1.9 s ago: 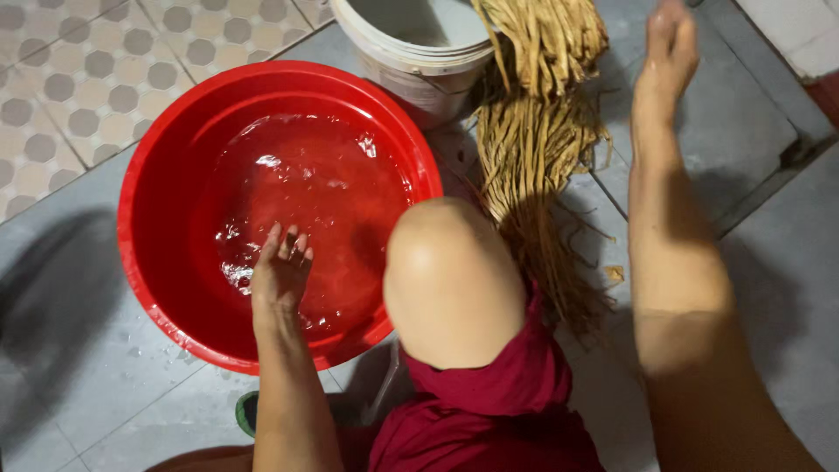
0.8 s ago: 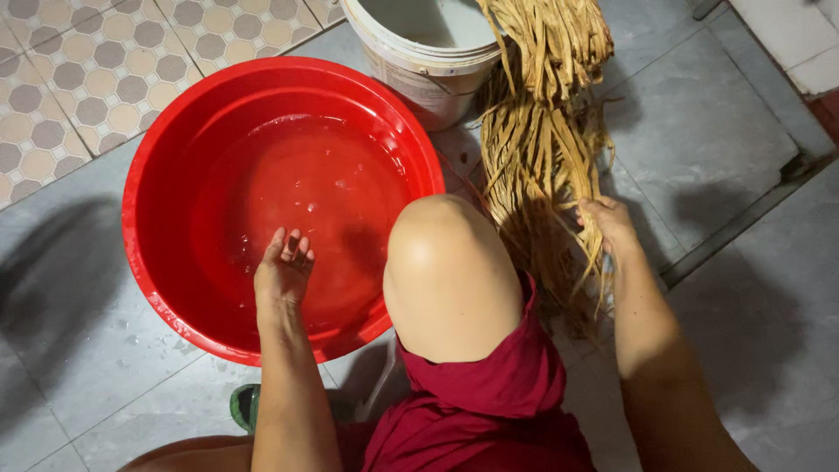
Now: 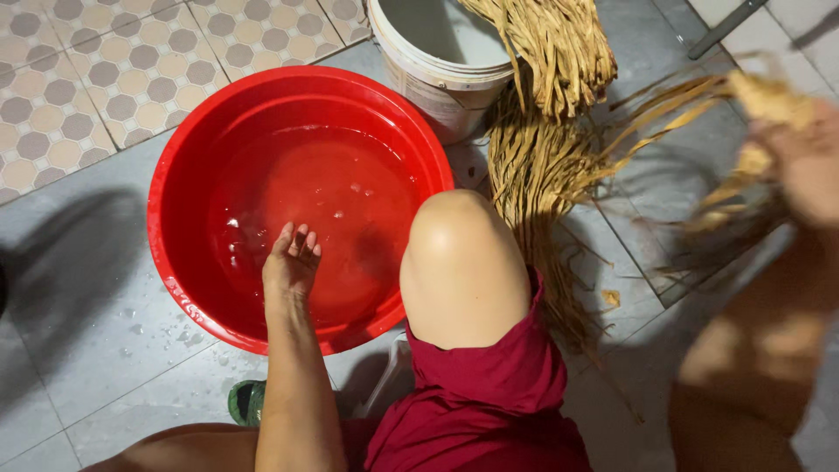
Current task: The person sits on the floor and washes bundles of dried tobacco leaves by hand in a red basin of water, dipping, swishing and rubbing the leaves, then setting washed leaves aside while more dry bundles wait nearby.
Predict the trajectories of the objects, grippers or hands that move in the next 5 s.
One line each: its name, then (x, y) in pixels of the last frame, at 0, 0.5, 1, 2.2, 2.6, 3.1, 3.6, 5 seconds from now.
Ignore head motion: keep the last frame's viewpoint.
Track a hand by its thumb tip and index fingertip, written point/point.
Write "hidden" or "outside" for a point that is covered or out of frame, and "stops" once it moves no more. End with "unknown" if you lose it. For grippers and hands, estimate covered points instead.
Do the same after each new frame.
bunch of dried tobacco leaves: (741, 105) outside (277, 180) (316, 179) (297, 178) (288, 175) (291, 187) (308, 194)
bunch of dried tobacco leaves: hidden hidden hidden hidden (568, 197) (670, 157) (554, 22) hidden
left hand: (286, 231)/(291, 224) (223, 206)/(215, 186) (229, 232)/(242, 236) (302, 256)/(308, 257) (303, 248)/(307, 255) (303, 261)/(299, 263) (271, 259)/(252, 263) (320, 243)/(307, 241)
right hand: (749, 133)/(752, 145) (543, 67)/(533, 51) (291, 154)/(235, 111) (527, 203)/(542, 204) (551, 200)/(551, 206) (694, 189)/(699, 202) (595, 101)/(601, 85) (316, 236)/(319, 238)

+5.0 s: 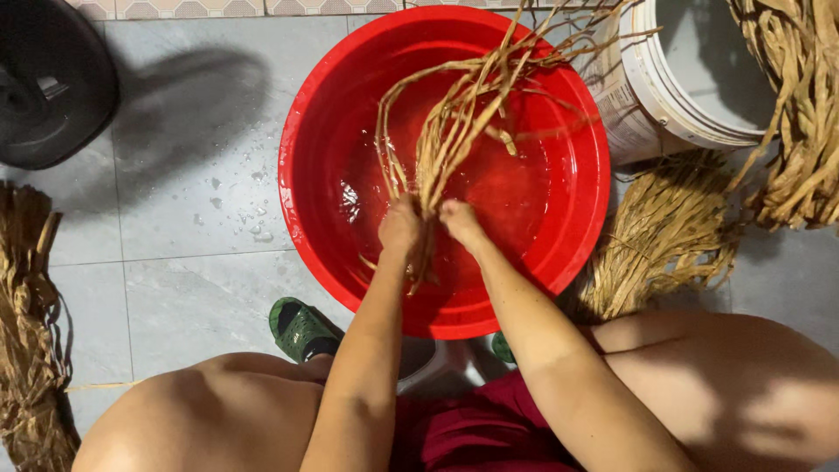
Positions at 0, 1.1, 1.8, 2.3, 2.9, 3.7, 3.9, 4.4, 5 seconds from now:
bunch of dried tobacco leaves: (433, 151) (432, 162) (427, 148) (419, 155) (385, 154) (403, 162) (402, 168) (418, 150) (420, 152)
left hand: (426, 210)/(413, 200) (413, 193)/(422, 200) (436, 191)/(457, 192) (437, 193)/(458, 198) (397, 189)/(413, 193) (429, 192)/(433, 195) (427, 204)/(414, 209) (435, 191)/(458, 197) (450, 217)/(452, 215)
right hand: (427, 201)/(425, 202) (429, 202)/(428, 204) (450, 178)/(444, 177) (446, 169)/(449, 173) (385, 206)/(384, 196) (478, 180)/(476, 181) (469, 199)/(457, 214) (452, 191)/(438, 198) (461, 184)/(455, 193)

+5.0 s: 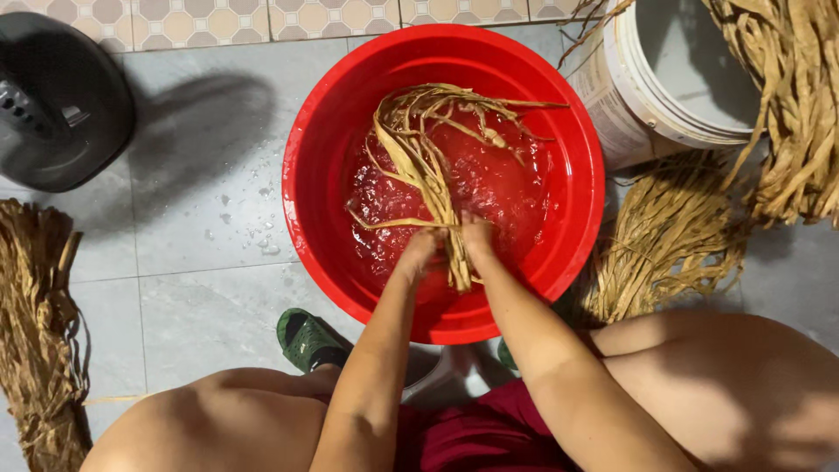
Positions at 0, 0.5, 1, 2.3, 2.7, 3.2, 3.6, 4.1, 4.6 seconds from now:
bunch of dried tobacco leaves: (419, 164) (390, 168) (403, 169) (379, 179) (394, 169) (406, 186) (418, 184) (422, 217) (432, 203)
left hand: (449, 225)/(452, 223) (388, 187)/(413, 197) (398, 198)/(426, 206) (371, 174)/(399, 163) (381, 172)/(406, 168) (389, 182)/(414, 184) (424, 200)/(445, 200) (394, 184)/(420, 200) (413, 187)/(435, 197)
right hand: (459, 193)/(454, 202) (392, 213)/(381, 209) (399, 201)/(390, 197) (369, 204)/(374, 181) (387, 183)/(396, 157) (401, 191)/(402, 161) (425, 172)/(432, 161) (408, 187)/(403, 187) (424, 171)/(428, 161)

